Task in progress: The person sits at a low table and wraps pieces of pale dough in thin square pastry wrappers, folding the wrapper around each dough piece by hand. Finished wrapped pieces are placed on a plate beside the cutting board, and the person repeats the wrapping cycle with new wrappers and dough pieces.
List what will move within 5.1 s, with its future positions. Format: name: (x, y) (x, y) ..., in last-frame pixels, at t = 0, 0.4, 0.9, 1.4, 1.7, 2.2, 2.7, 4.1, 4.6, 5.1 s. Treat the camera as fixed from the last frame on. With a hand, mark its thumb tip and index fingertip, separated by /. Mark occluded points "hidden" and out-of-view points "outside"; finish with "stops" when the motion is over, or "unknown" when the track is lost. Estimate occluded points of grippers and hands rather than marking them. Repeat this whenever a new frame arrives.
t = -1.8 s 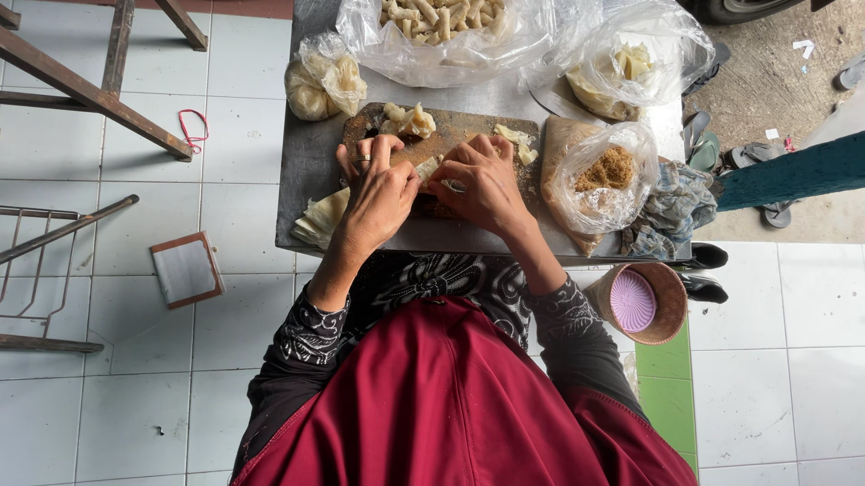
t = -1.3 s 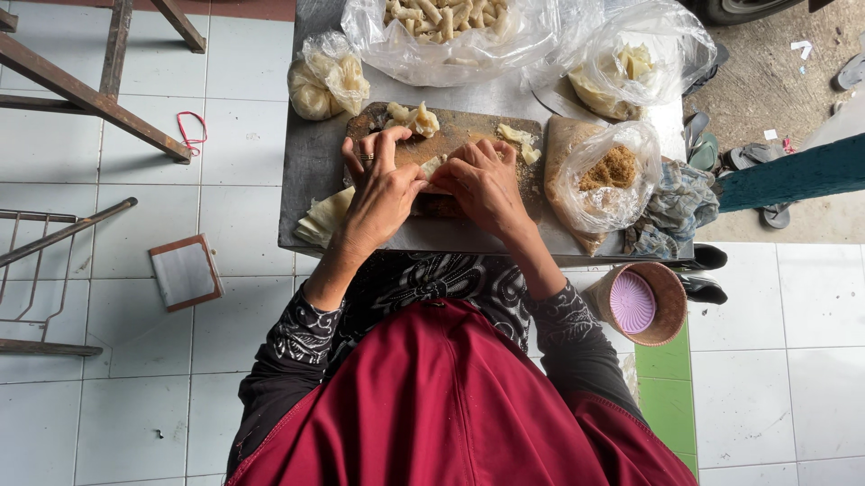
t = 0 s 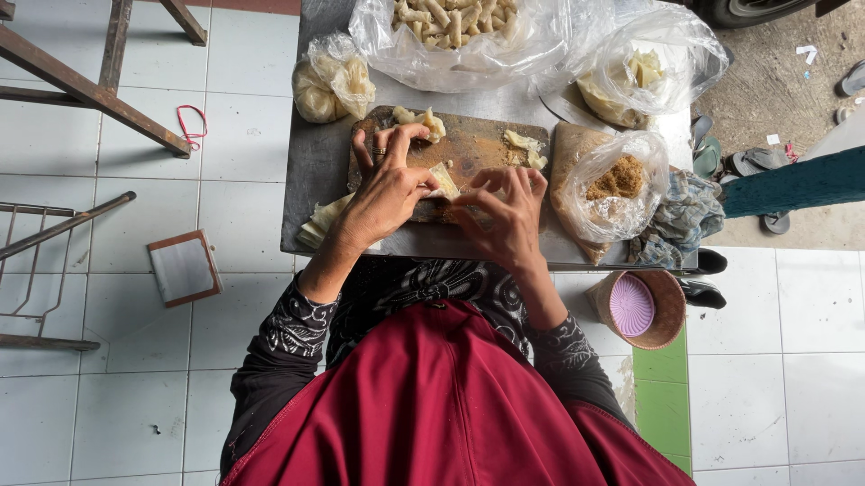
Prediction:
right hand: (451, 211)/(456, 199) (443, 201)/(445, 194) (439, 205)/(441, 196) (437, 208)/(434, 195) (437, 210)/(438, 198) (436, 212)/(441, 200) (445, 212)/(443, 202) (442, 195)/(449, 183) (439, 192)/(443, 179) (434, 188)/(445, 176)

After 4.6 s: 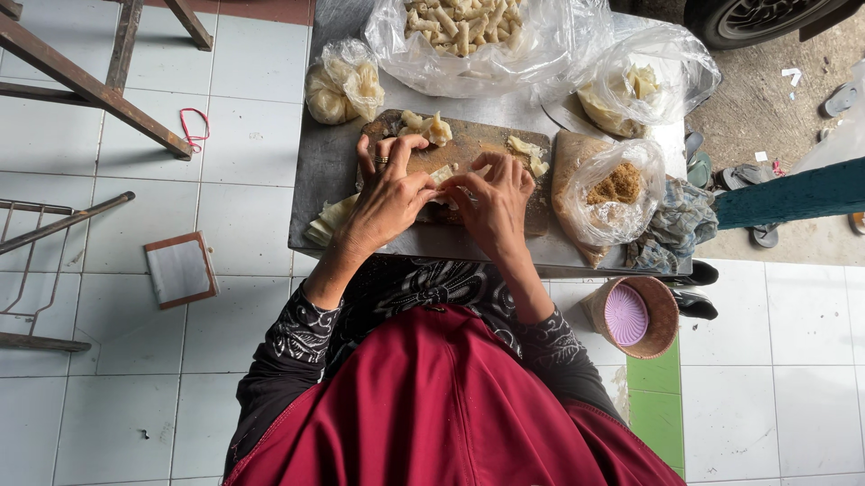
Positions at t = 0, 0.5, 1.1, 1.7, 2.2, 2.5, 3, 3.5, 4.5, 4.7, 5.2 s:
left hand: (436, 195)/(429, 187) (435, 195)/(428, 187) (427, 210)/(431, 201) (429, 195)/(435, 193) (442, 188)/(433, 184) (440, 187)/(432, 180) (437, 181)/(433, 180) (442, 188)/(436, 181) (430, 178)/(430, 183) stops

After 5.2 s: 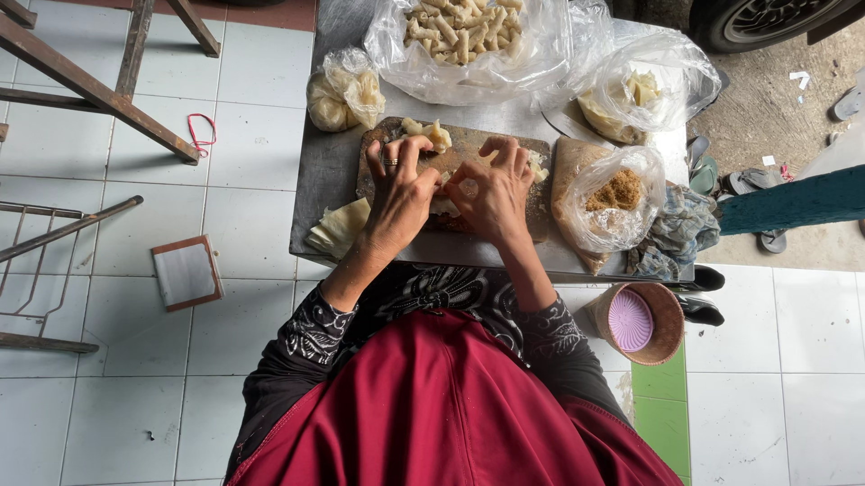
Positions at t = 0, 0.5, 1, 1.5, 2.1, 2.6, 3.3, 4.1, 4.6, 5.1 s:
small pastry wrapper roll: (443, 182) (443, 180) (442, 184) (438, 181) (440, 176) (458, 202) (428, 228) (321, 158) (334, 164) (334, 164)
left hand: (436, 182)/(434, 182) (434, 186)/(429, 186) (435, 189)/(429, 185) (431, 190)/(432, 172) (432, 196)/(434, 168) (439, 210)/(436, 179) (431, 242)/(427, 230) (334, 169)/(320, 151) (323, 150)/(321, 138) (322, 149)/(314, 139)
right hand: (447, 192)/(452, 178) (446, 193)/(450, 182) (447, 188)/(454, 175) (447, 184)/(451, 177) (447, 176)/(455, 165) (470, 209)/(462, 206) (442, 249)/(445, 223) (499, 215)/(519, 178) (526, 223)/(546, 188) (677, 243)/(711, 238)

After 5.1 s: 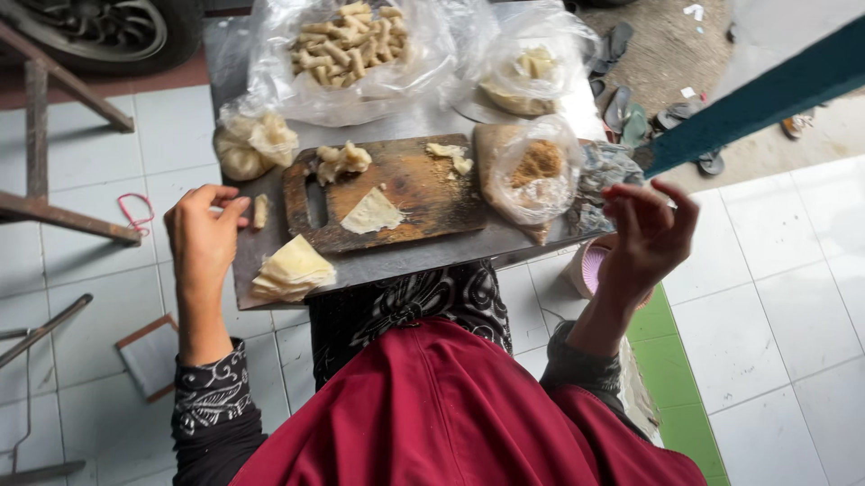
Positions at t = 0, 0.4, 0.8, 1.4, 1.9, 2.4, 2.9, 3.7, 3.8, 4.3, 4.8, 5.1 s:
thin pale pastry wrapper: (372, 213) (372, 213) (372, 213) (369, 208) (378, 209) (381, 210) (377, 206) (373, 202) (376, 199) stops
pinch of brown filling: hidden hidden (542, 154) (450, 188) (375, 215) hidden hidden hidden hidden hidden hidden hidden
left hand: (245, 199)/(235, 192) (277, 231)/(269, 231) (351, 227)/(337, 221) (345, 223)/(345, 224) (360, 219)/(359, 215) (370, 214)/(366, 200) (367, 215)/(363, 210) (364, 213)/(360, 216) (366, 210)/(361, 211) (370, 210)/(360, 209) stops
right hand: (599, 197)/(625, 185) (520, 169)/(529, 150) (539, 150)/(560, 134) (374, 219)/(367, 211) (399, 221)/(401, 198) (402, 220)/(407, 199) (392, 216)/(398, 205) (383, 232)/(375, 214) (382, 223)/(376, 210) (383, 218)/(384, 200) (383, 224)/(381, 208) (383, 212)/(385, 197)

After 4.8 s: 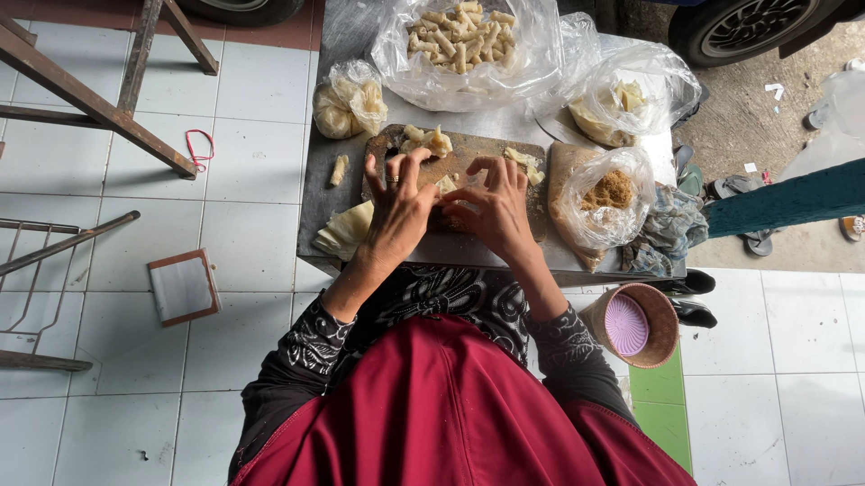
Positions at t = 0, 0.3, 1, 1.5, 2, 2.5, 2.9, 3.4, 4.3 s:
left hand: (436, 200)/(428, 199) (439, 198)/(432, 197) (444, 204)/(439, 195) (443, 194)/(436, 188) (442, 194)/(435, 189) (437, 187)/(431, 184) (437, 194)/(430, 193) (434, 188)/(428, 188) (416, 185)/(415, 166)
right hand: (446, 212)/(448, 196) (446, 201)/(452, 187) (447, 200)/(452, 187) (446, 197)/(454, 186) (449, 198)/(454, 188) (447, 198)/(449, 187) (445, 199)/(451, 187) (443, 195)/(446, 186) (460, 196)/(453, 191)

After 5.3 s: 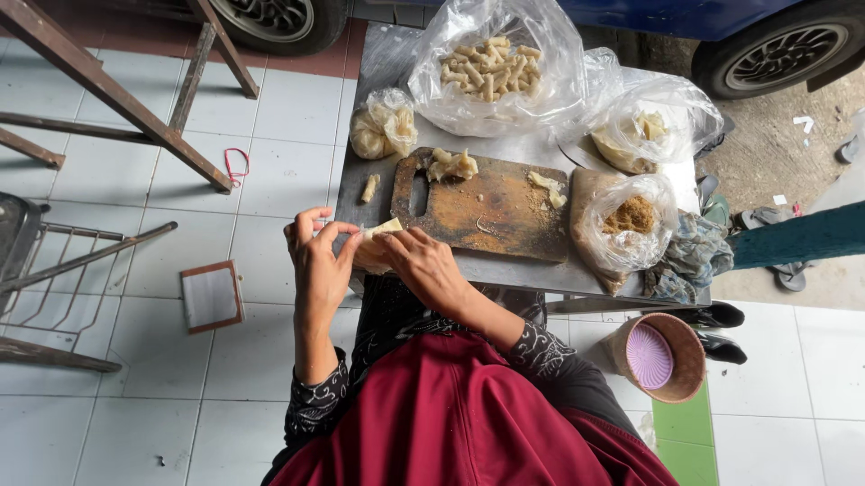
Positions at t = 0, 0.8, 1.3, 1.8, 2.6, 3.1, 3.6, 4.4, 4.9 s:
thin bunch of pastry wrappers: (383, 229) (510, 205) (506, 199) (522, 219) (470, 220) (469, 237) (409, 220) (456, 241) (457, 243)
single square pastry wrapper: hidden hidden hidden hidden hidden hidden (481, 199) (465, 211) (465, 211)
left hand: (359, 237)/(352, 229) (374, 226)/(367, 205) (375, 231)/(369, 216) (374, 228)/(367, 217) (459, 223)/(469, 215) (457, 236)/(466, 231) (397, 229)/(396, 222) (438, 243)/(442, 235) (440, 243)/(441, 240)
right hand: (386, 255)/(380, 234) (514, 202)/(519, 187) (515, 192)/(520, 185) (523, 215)/(535, 208) (483, 237)/(487, 223) (486, 234)/(494, 221) (479, 210)/(489, 203) (490, 223)/(496, 208) (488, 230)/(501, 209)

